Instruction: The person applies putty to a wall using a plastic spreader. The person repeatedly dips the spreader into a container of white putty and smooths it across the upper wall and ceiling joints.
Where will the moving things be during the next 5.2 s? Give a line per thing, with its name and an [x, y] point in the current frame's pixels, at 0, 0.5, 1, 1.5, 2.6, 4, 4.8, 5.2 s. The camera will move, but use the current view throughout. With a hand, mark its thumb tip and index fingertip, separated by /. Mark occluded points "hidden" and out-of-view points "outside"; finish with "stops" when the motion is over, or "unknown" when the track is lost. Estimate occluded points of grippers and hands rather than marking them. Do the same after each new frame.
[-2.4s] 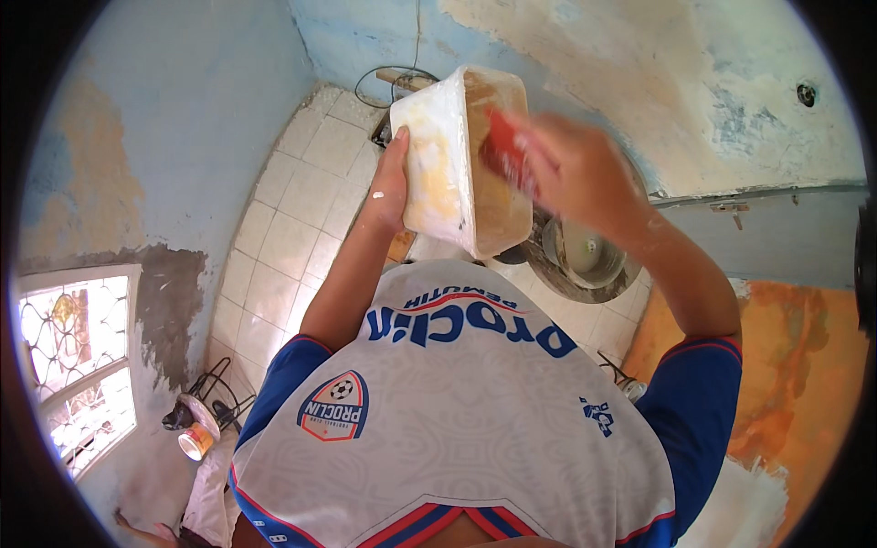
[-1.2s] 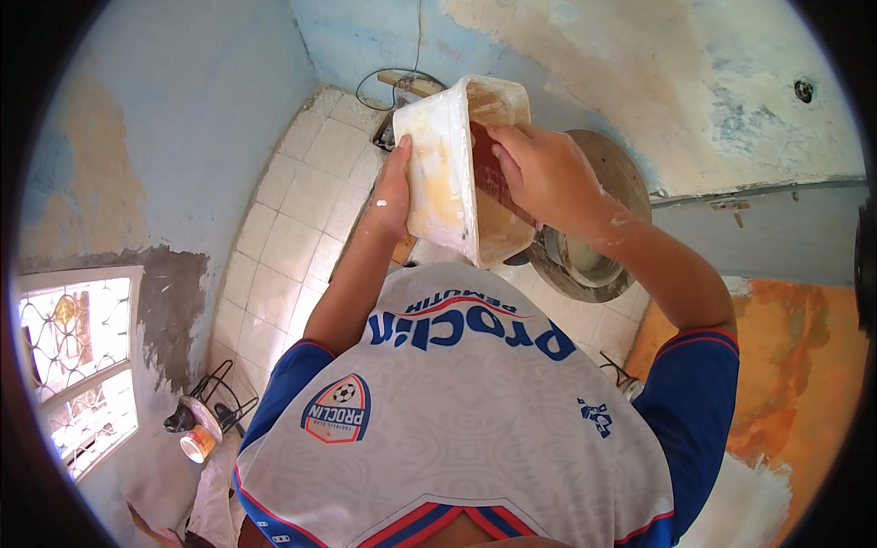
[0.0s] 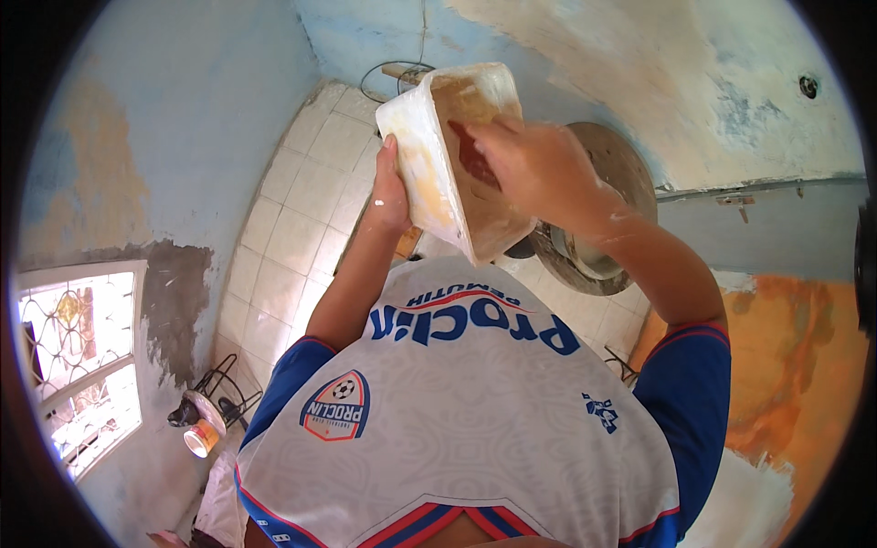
white plastic putty tub: [455, 159] [441, 162] [440, 159] [440, 160] [443, 162] [442, 162] [496, 136] [517, 120]
red plastic spreader: [477, 155] [467, 175] [465, 148] [456, 157] [464, 170] [436, 187] [498, 155] [518, 138]
left hand: [388, 135]/[428, 126] [374, 146]/[414, 130] [369, 151]/[410, 127] [372, 153]/[412, 131] [378, 150]/[416, 127] [405, 158]/[436, 151] [488, 128]/[511, 136] [504, 109]/[526, 119]
right hand: [483, 162]/[467, 141] [473, 180]/[454, 164] [475, 172]/[456, 151] [475, 171]/[456, 153] [479, 166]/[467, 152] [579, 206]/[580, 204] [543, 230]/[542, 230] [544, 229]/[541, 230]

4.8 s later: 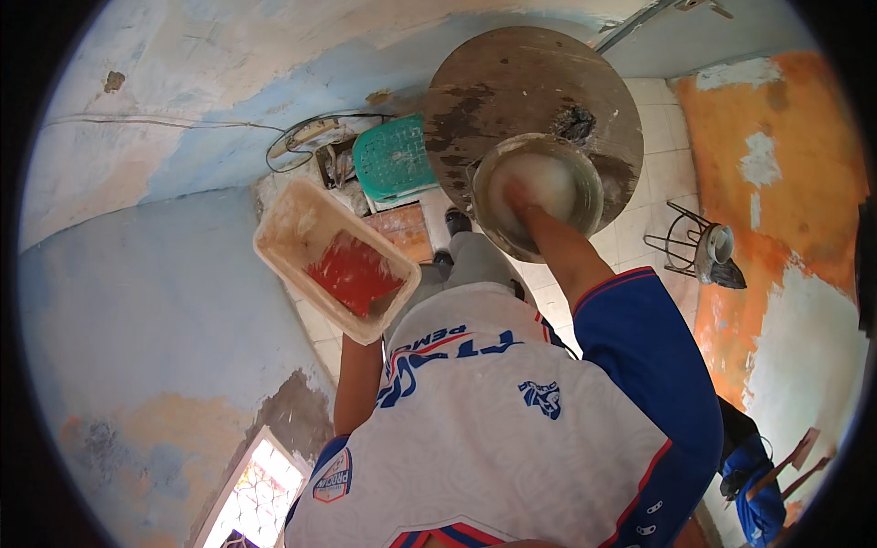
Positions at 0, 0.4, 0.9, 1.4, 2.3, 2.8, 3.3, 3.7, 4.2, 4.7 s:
white plastic putty tub: [337, 260] [332, 235] [336, 247] [315, 234] [385, 143] [384, 124] [403, 110] [399, 71] outside hidden
red plastic spreader: [354, 274] [349, 252] [350, 264] [333, 253] [385, 177] [378, 158] [391, 134] [383, 85] outside hidden
left hand: [323, 267]/[352, 234] [310, 254]/[343, 213] [314, 262]/[343, 222] [291, 268]/[312, 216] [328, 166]/[366, 133] [324, 136]/[362, 110] [342, 98]/[388, 82] [359, 44]/[408, 45] outside unknown
right hand: [502, 189]/[504, 185] [504, 186]/[503, 187] [499, 193]/[503, 188] [497, 186]/[504, 177] [495, 121]/[493, 110] [496, 149]/[507, 146] [506, 152]/[560, 155] [506, 161]/[561, 160] [486, 130]/[537, 147] outside

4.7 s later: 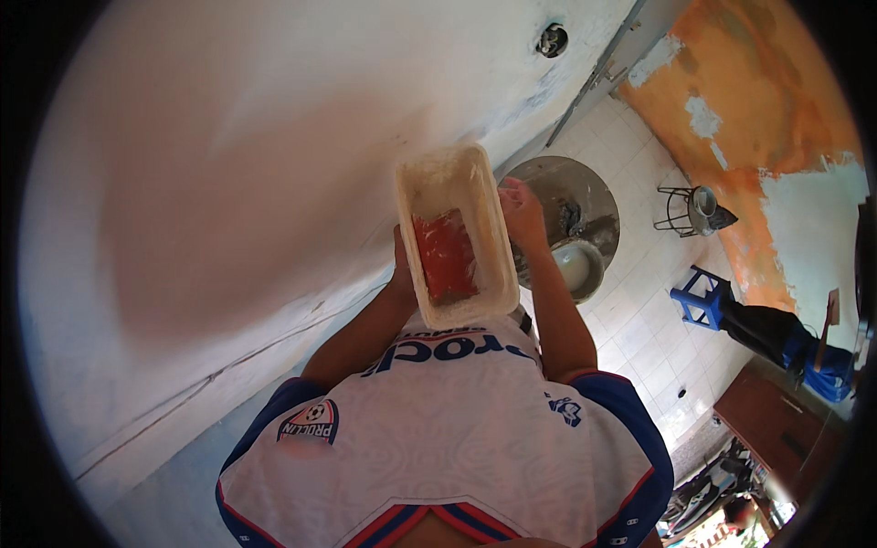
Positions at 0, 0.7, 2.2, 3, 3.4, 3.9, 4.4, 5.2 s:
white plastic putty tub: [456, 234] [452, 228] [426, 233] [425, 245] [428, 243] [425, 256] [420, 265] [412, 251]
red plastic spreader: [445, 256] [413, 273] [408, 258] [389, 274] [375, 292] [357, 307] [350, 309] [385, 277]
left hand: [411, 213]/[459, 213] [386, 207]/[448, 196] [348, 252]/[390, 205] [345, 262]/[393, 216] [353, 256]/[397, 216] [363, 277]/[392, 238] [374, 265]/[396, 236] [335, 263]/[381, 221]
right hand: [497, 195]/[507, 183] [428, 257]/[427, 231] [432, 275]/[435, 255] [404, 289]/[405, 268] [393, 304]/[392, 277] [373, 313]/[368, 291] [363, 314]/[361, 293] [397, 272]/[392, 249]

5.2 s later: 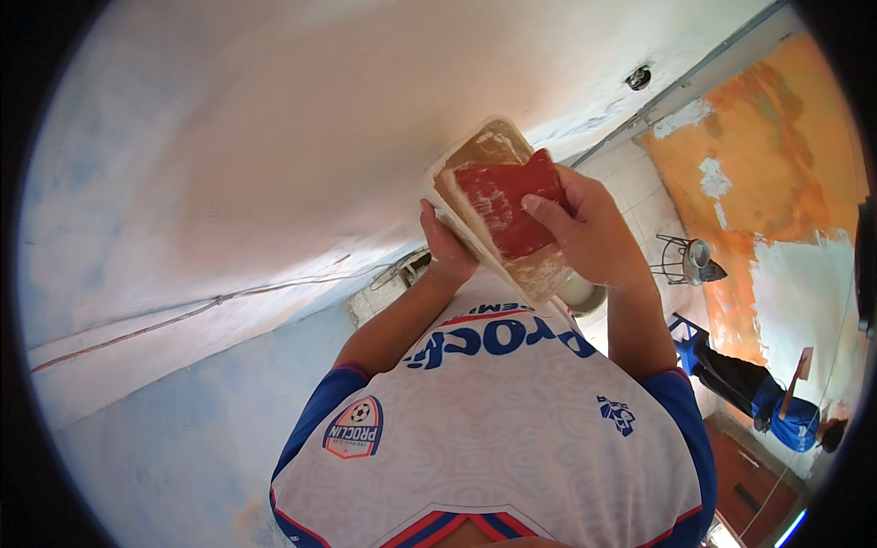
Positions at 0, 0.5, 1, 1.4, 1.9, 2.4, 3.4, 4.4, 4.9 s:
white plastic putty tub: [497, 205] [506, 189] [412, 210] [323, 248] [287, 234] [286, 248] [294, 258] [287, 267] [283, 282]
red plastic spreader: [510, 204] [602, 159] [540, 96] [286, 106] [133, 33] hidden hidden hidden hidden
left hand: [417, 197]/[471, 171] [417, 189]/[477, 170] [325, 274]/[376, 196] [298, 337]/[302, 258] [276, 337]/[274, 258] [274, 334]/[270, 263] [296, 331]/[287, 281] [282, 331]/[284, 287] [278, 328]/[284, 284]
right hand: [532, 199]/[521, 182] [639, 162]/[619, 135] [630, 89]/[556, 32] [408, 27]/[305, 4] unknown

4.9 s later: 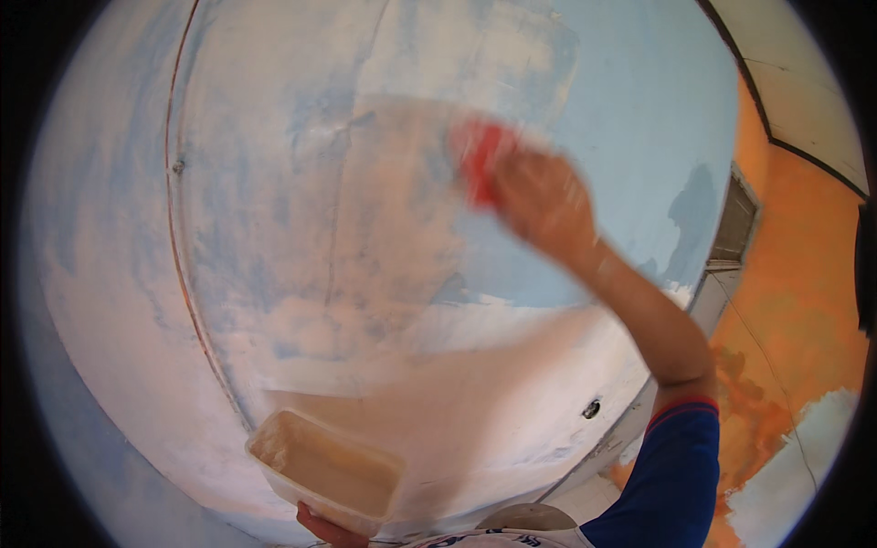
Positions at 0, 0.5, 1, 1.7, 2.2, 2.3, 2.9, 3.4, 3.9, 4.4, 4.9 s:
red plastic spreader: [486, 162] [514, 38] [575, 31] [447, 215] [478, 96] [423, 268] [417, 202] [483, 62] [534, 72] [524, 174] [416, 362]
right hand: [520, 175]/[508, 153] [534, 60]/[529, 38] [559, 27]/[556, 17] [477, 222]/[469, 201] [493, 135]/[490, 108] [449, 270]/[439, 245] [443, 215]/[427, 188] [500, 93]/[499, 80] [546, 105]/[541, 85] [535, 204]/[526, 176] [435, 357]/[426, 353]

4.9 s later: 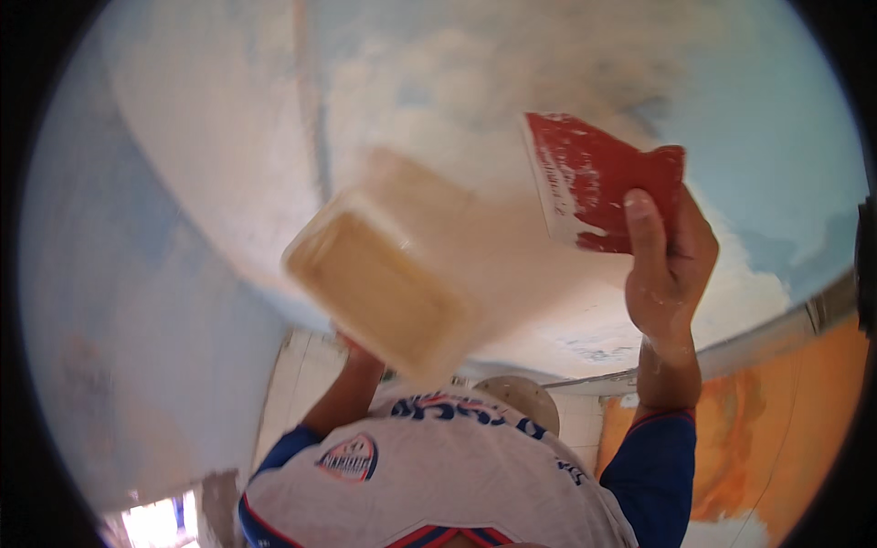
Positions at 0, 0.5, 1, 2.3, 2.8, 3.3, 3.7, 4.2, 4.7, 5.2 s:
white plastic putty tub: hidden hidden hidden [385, 299] [385, 292] [394, 273] [402, 291] [408, 288] [397, 288] [397, 285]
red plastic spreader: [603, 185] [374, 318] [342, 333] [453, 248] [790, 157] hidden [809, 69] hidden hidden [831, 125]
right hand: [633, 193]/[617, 181] [401, 327]/[391, 302] [368, 342]/[359, 328] [488, 235]/[481, 212] [821, 195]/[814, 161] unknown

